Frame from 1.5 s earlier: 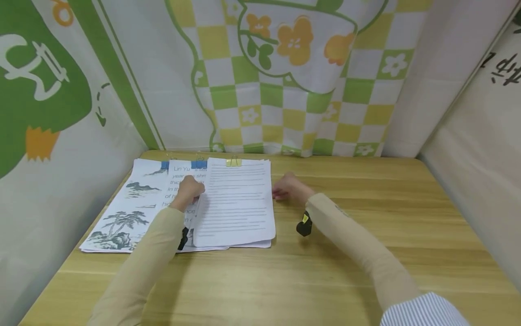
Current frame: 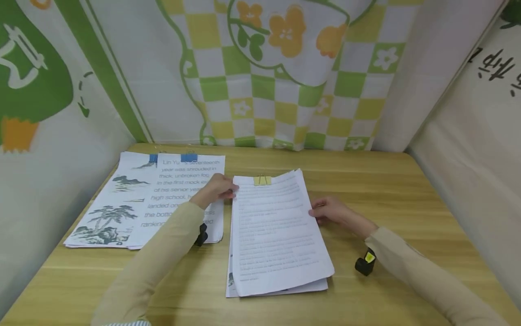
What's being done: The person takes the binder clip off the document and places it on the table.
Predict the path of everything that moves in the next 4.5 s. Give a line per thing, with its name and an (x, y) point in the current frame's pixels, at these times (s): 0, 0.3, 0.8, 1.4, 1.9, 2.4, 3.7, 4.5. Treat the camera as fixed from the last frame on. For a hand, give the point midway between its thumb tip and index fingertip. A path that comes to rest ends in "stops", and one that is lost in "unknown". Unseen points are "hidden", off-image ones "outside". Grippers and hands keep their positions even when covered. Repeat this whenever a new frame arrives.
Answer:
small-print paper stack: (275, 231) (279, 237) (283, 239) (286, 242) (287, 244) (289, 250) (291, 254) (295, 255)
yellow binder clip: (262, 180) (268, 183) (271, 184) (274, 186) (272, 188) (272, 191) (272, 185) (269, 182)
left hand: (229, 187) (236, 187) (236, 184) (239, 186) (245, 187) (262, 179) (264, 176) (262, 170)
right hand: (300, 211) (305, 218) (305, 216) (299, 191) (298, 191) (297, 193) (302, 197) (307, 200)

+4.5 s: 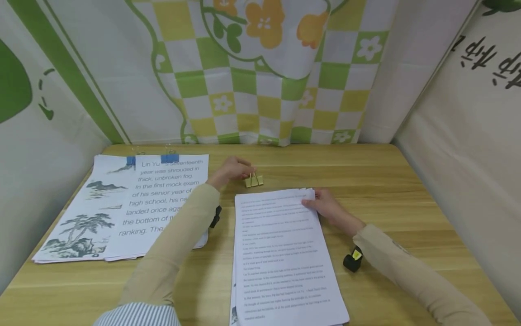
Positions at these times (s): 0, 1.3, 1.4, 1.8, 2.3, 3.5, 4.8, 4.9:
small-print paper stack: (282, 255) (293, 247) (300, 240) (326, 224) (347, 215) (356, 210) stops
left hand: (247, 168) (247, 167) (248, 168) (249, 167) (248, 167) (248, 167) (240, 164) (231, 162)
right hand: (294, 198) (314, 193) (321, 191) (349, 181) (364, 175) (368, 175) stops

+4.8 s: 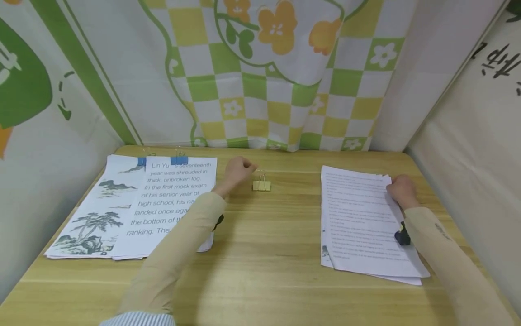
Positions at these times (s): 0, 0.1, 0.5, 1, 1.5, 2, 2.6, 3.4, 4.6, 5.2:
large-print paper stack: (169, 204) (169, 204) (169, 204) (169, 204) (170, 203) (170, 204) (175, 215) (185, 242) (220, 254) (235, 255)
blue binder clip: (179, 159) (179, 159) (179, 159) (179, 159) (179, 159) (178, 160) (181, 163) (194, 180) (228, 188) (241, 187)
left hand: (248, 168) (239, 166) (179, 173) (145, 184) (140, 182) (136, 181) (139, 192) (150, 207) (185, 215) (198, 215)
right hand: (381, 186) (381, 187) (381, 187) (381, 187) (382, 187) (381, 187) (381, 187) (380, 190) (322, 190) (290, 206)

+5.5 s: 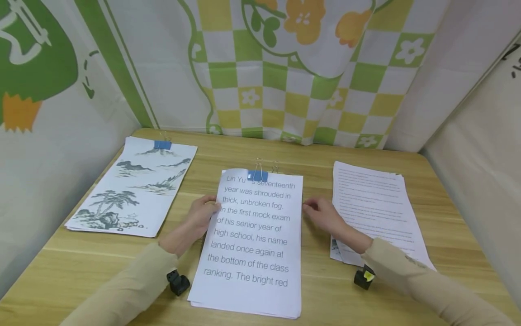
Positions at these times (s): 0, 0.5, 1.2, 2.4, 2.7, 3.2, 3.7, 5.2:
large-print paper stack: (253, 239) (259, 242) (263, 249) (263, 251) (265, 252) (277, 251) (282, 251) (282, 250)
blue binder clip: (258, 176) (262, 177) (260, 186) (258, 186) (243, 173) (242, 174) (244, 176) (246, 176)
left hand: (215, 201) (219, 203) (224, 191) (252, 171) (239, 160) (237, 161) (240, 163) (242, 163)
right hand: (295, 203) (290, 204) (292, 210) (291, 213) (294, 213) (306, 214) (311, 215) (310, 214)

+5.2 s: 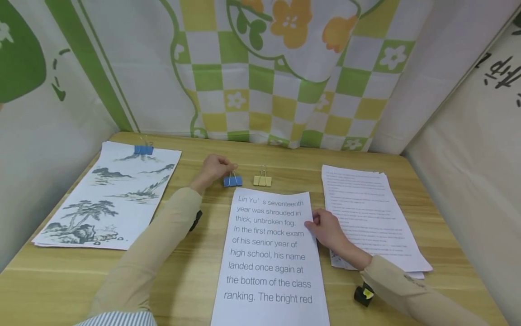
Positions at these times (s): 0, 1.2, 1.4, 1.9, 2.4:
left hand: (229, 168) (227, 165) (223, 164) (184, 161) (103, 180)

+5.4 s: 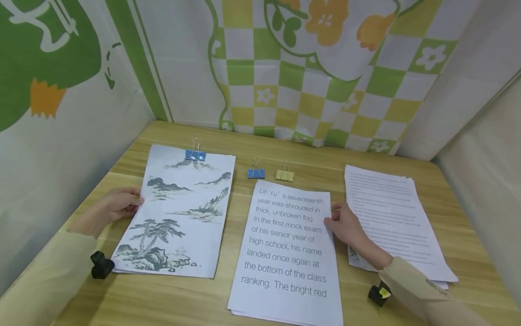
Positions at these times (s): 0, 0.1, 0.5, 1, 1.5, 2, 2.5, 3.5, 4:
paper stack with landscape painting: hidden hidden (188, 215) (198, 220) (200, 224) (200, 225) (200, 227) (202, 221) (202, 222)
blue binder clip: hidden hidden (203, 157) (213, 161) (216, 164) stops
right hand: (321, 211) (322, 210) (316, 206) (280, 204) (242, 201) (239, 197) (237, 197) (238, 193) (240, 193)

